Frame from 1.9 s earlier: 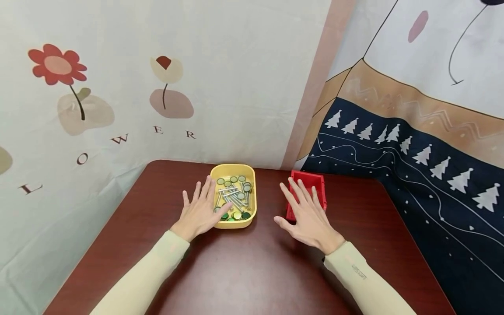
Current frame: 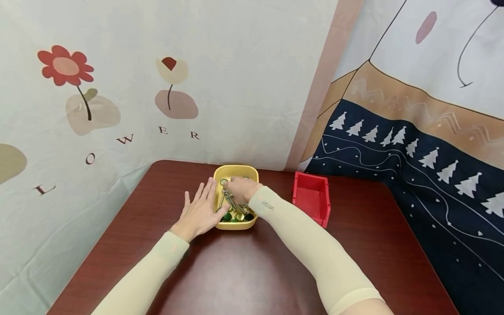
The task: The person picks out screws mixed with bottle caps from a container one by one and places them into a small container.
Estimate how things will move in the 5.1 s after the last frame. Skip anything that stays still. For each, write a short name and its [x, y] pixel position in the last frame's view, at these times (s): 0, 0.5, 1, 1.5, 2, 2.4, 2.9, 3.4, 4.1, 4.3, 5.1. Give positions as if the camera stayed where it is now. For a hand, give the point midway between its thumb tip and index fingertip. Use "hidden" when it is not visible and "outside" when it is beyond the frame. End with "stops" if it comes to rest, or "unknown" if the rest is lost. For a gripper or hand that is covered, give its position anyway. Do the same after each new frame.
long silver screw: hidden hidden hidden [243, 181] [261, 175] [283, 177] [303, 181] [301, 187] hidden hidden hidden
right hand: [221, 192] [226, 200] [231, 193] [234, 181] [253, 178] [273, 177] [292, 180] [291, 187] [291, 178] [280, 177] [233, 217]

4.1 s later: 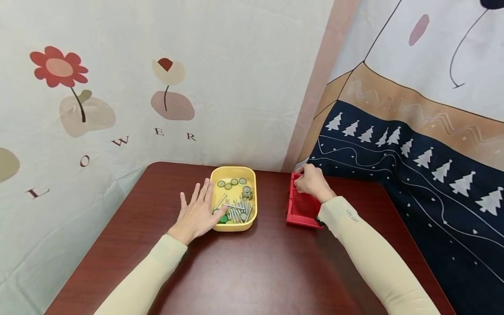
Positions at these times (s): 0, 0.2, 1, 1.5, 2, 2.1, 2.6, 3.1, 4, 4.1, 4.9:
right hand: [288, 178] [277, 178] [231, 219] [231, 210] [225, 216] [225, 216] [227, 210] [227, 201] [226, 196] [225, 195] [234, 191]

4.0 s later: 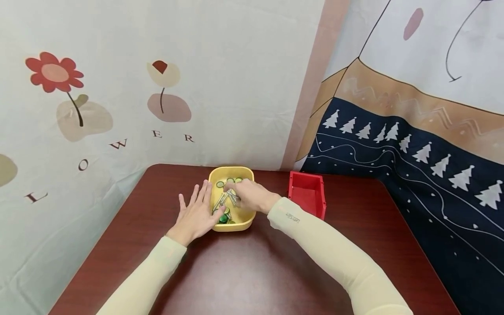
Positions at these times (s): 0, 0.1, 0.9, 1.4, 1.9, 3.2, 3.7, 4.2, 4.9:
long silver screw: hidden hidden [242, 189] [254, 188] [272, 183] [297, 185] [295, 188] [297, 194] [297, 194]
right hand: [224, 196] [223, 196] [232, 191] [243, 186] [261, 179] [288, 181] [286, 185] [288, 182] [276, 175]

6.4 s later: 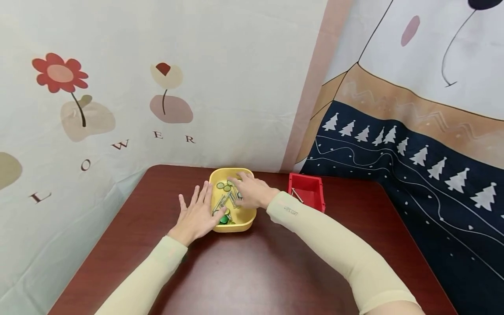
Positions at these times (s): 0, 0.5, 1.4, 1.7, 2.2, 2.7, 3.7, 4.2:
long silver screw: hidden hidden hidden hidden hidden hidden [245, 182] [255, 183]
right hand: [224, 190] [221, 199] [226, 203] [226, 206] [226, 208] [229, 200] [236, 185] [245, 183]

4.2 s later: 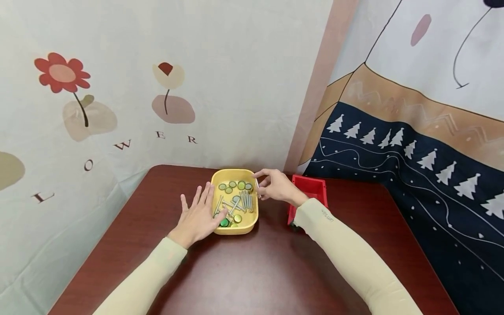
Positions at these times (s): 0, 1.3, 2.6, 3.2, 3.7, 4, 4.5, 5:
long silver screw: [257, 186] [296, 186] [298, 191] [301, 200] stops
right hand: [247, 184] [288, 181] [290, 188] [290, 183] [286, 177] [279, 177] [258, 187] [239, 194]

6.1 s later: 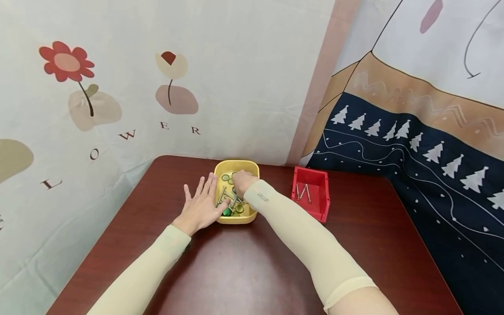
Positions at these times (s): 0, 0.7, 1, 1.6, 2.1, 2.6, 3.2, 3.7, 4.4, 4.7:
long silver screw: hidden hidden hidden hidden [243, 185] [249, 185] [262, 185] [275, 185] [294, 182] [299, 181]
right hand: [231, 188] [229, 195] [230, 189] [230, 189] [234, 187] [240, 186] [251, 185] [264, 182] [283, 179] [289, 177]

